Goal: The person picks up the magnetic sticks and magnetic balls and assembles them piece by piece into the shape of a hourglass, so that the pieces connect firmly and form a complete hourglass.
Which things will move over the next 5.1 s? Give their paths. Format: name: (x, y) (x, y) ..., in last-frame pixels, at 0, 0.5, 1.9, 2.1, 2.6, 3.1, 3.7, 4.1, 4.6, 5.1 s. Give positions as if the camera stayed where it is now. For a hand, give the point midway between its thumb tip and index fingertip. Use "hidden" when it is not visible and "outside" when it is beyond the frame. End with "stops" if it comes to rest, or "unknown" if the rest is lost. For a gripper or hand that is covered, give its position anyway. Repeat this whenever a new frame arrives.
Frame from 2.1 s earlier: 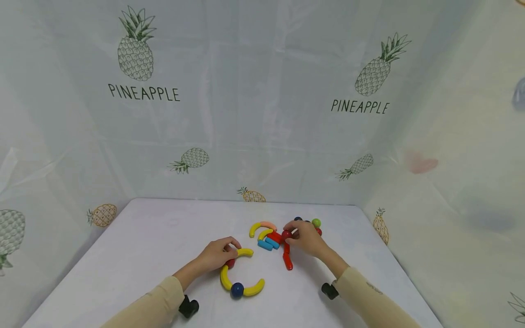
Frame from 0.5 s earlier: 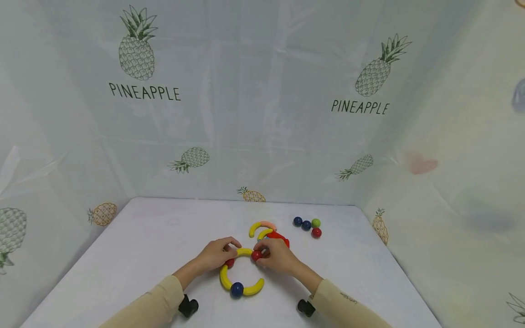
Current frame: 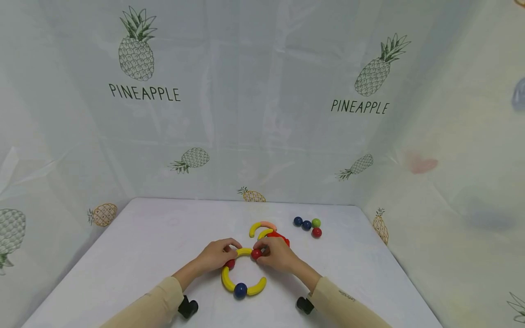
right hand: (255, 259) (261, 262) (262, 287) (262, 286) (263, 282) (263, 274) (263, 265) (262, 263) stops

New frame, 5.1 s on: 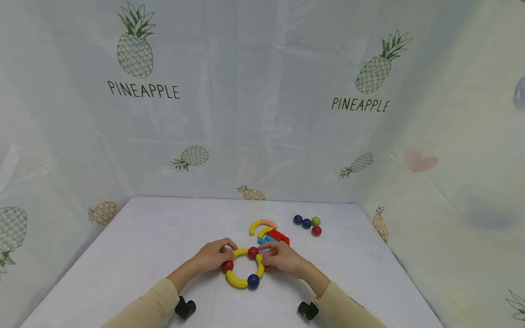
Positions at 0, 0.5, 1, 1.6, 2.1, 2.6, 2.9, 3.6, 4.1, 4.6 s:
left hand: (235, 258) (236, 258) (237, 264) (237, 267) stops
right hand: (259, 260) (260, 258) (260, 258) (260, 258) (259, 258) (265, 245) (263, 248) (262, 250) (257, 242) (252, 243)

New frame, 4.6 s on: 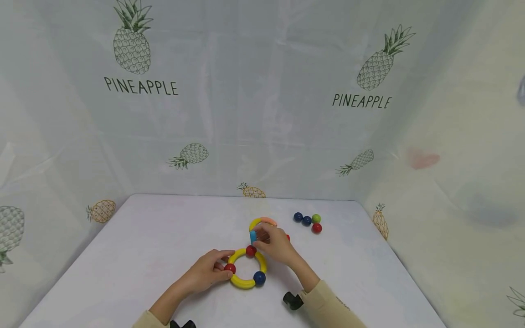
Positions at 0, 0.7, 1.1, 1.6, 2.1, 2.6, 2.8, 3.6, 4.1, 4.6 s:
red magnetic ball: (251, 251) (250, 252) (249, 251) (245, 249) (242, 250) (241, 251) (241, 251) (242, 251) (239, 252) (232, 254)
light blue magnetic stick: (253, 237) (251, 240) (249, 239) (246, 239) (242, 239) (242, 239) (242, 240) (242, 240) (239, 240) (232, 243)
left hand: (234, 268) (234, 268) (234, 269) (234, 268) (233, 268) (233, 266) (232, 263) (241, 244) (239, 244) (231, 247)
right hand: (253, 241) (250, 244) (248, 244) (245, 242) (241, 242) (240, 244) (241, 244) (247, 244) (261, 240) (268, 243)

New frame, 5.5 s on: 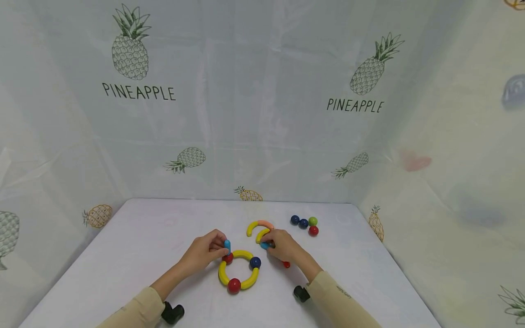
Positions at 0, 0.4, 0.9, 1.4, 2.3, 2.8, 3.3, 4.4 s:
light blue magnetic stick: (266, 245) (265, 247) (260, 242) (257, 248) (254, 248) stops
right hand: (264, 250) (264, 250) (258, 247) (256, 251) (254, 253) (254, 247) (257, 245) (314, 233)

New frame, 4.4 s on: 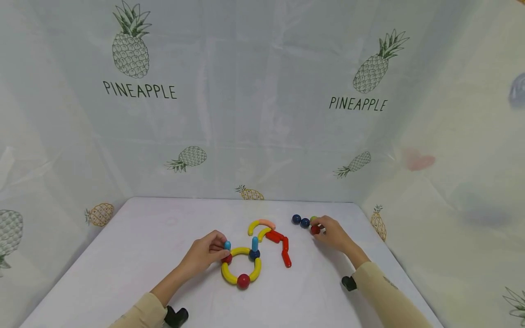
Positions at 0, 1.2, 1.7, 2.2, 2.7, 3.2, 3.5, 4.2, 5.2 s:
red magnetic ball: (315, 230) (288, 228) (264, 229) (255, 233) (256, 234) (256, 235) (255, 236) (256, 237) (244, 239)
right hand: (316, 233) (288, 232) (264, 233) (255, 237) (255, 239) (255, 239) (255, 241) (256, 241) (244, 243)

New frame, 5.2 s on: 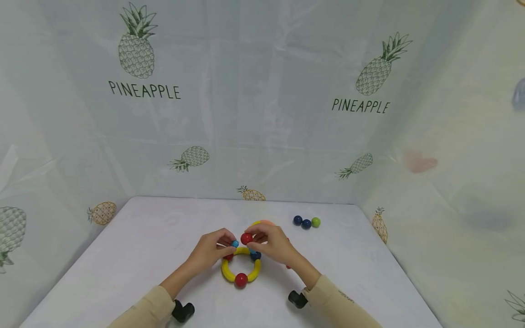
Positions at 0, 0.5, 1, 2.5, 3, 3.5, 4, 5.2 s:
red magnetic stick: hidden hidden hidden (287, 259) (283, 261) (262, 259) (250, 267) (249, 265)
right hand: (246, 243) (243, 243) (244, 242) (286, 263) (283, 266) (260, 264) (248, 272) (248, 272)

